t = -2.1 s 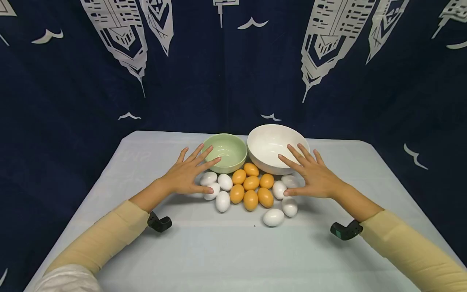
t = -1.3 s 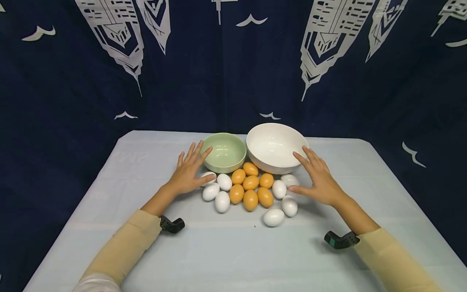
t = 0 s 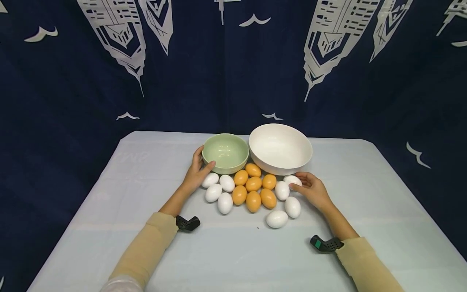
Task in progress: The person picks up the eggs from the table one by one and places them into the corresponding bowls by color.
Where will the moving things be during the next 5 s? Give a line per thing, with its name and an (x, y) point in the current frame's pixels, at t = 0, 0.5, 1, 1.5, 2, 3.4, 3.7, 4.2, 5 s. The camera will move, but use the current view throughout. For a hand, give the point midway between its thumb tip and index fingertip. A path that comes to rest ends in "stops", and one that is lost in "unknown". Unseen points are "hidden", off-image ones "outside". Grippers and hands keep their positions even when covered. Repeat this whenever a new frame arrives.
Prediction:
white egg: (293, 182) (293, 183) (296, 183) (294, 179) (288, 172) (261, 157) (253, 155) (243, 153) (227, 154)
right hand: (298, 179) (297, 181) (300, 181) (299, 178) (294, 171) (266, 155) (258, 154) (247, 153) (231, 152)

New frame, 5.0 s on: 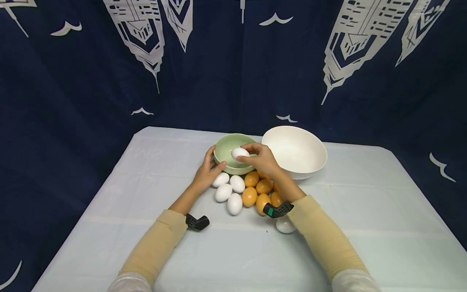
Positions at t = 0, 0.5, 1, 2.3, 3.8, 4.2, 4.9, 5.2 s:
right hand: (244, 153) (238, 152) (235, 151) (236, 150) (257, 168) (268, 174) (291, 185) (295, 187)

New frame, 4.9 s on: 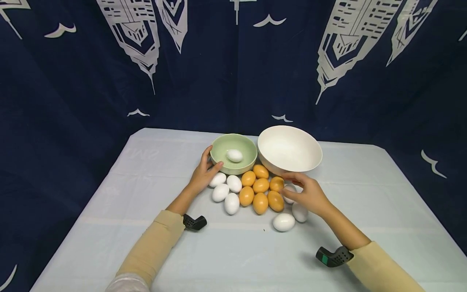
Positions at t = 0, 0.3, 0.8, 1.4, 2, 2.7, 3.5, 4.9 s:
white egg: (300, 212) (300, 212) (300, 212) (300, 212) (300, 210) (301, 210) (301, 211) (288, 188)
right hand: (287, 183) (291, 186) (300, 191) (303, 202) (304, 209) (303, 211) (304, 210) (294, 188)

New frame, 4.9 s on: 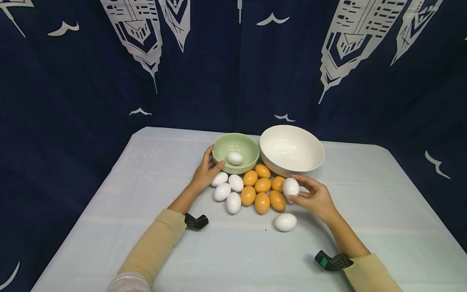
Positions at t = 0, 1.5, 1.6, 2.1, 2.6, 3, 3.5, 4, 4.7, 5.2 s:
white egg: (290, 188) (260, 171) (258, 169) (250, 166) (243, 160) (239, 156) (235, 155) (234, 156) stops
right hand: (296, 188) (264, 170) (263, 169) (255, 165) (247, 159) (243, 155) (237, 153) (236, 155) stops

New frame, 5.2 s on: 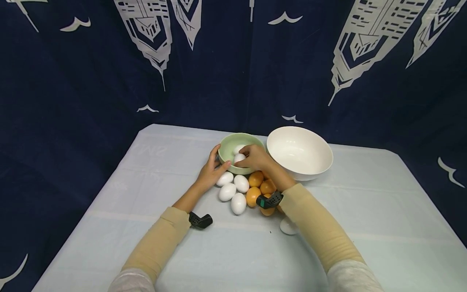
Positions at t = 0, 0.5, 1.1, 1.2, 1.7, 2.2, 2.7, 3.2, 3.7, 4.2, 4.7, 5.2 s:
right hand: (242, 159) (242, 160) (243, 158) (243, 157) (250, 158) (256, 165) (265, 170) (277, 174) (290, 180) (298, 184) (300, 190) (299, 194)

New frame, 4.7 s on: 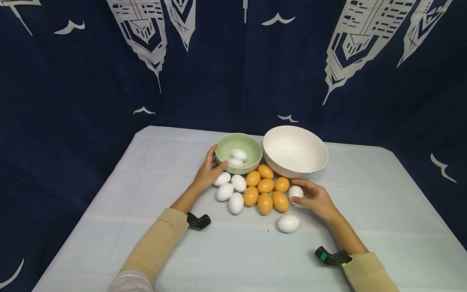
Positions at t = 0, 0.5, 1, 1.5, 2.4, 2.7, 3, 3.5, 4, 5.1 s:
white egg: (296, 194) (296, 194) (295, 194) (295, 191) (285, 184) (278, 181) (272, 177) (261, 170) (253, 163) (245, 156)
right hand: (296, 189) (295, 193) (295, 193) (295, 189) (285, 182) (279, 179) (272, 176) (263, 170) (253, 163) (246, 155)

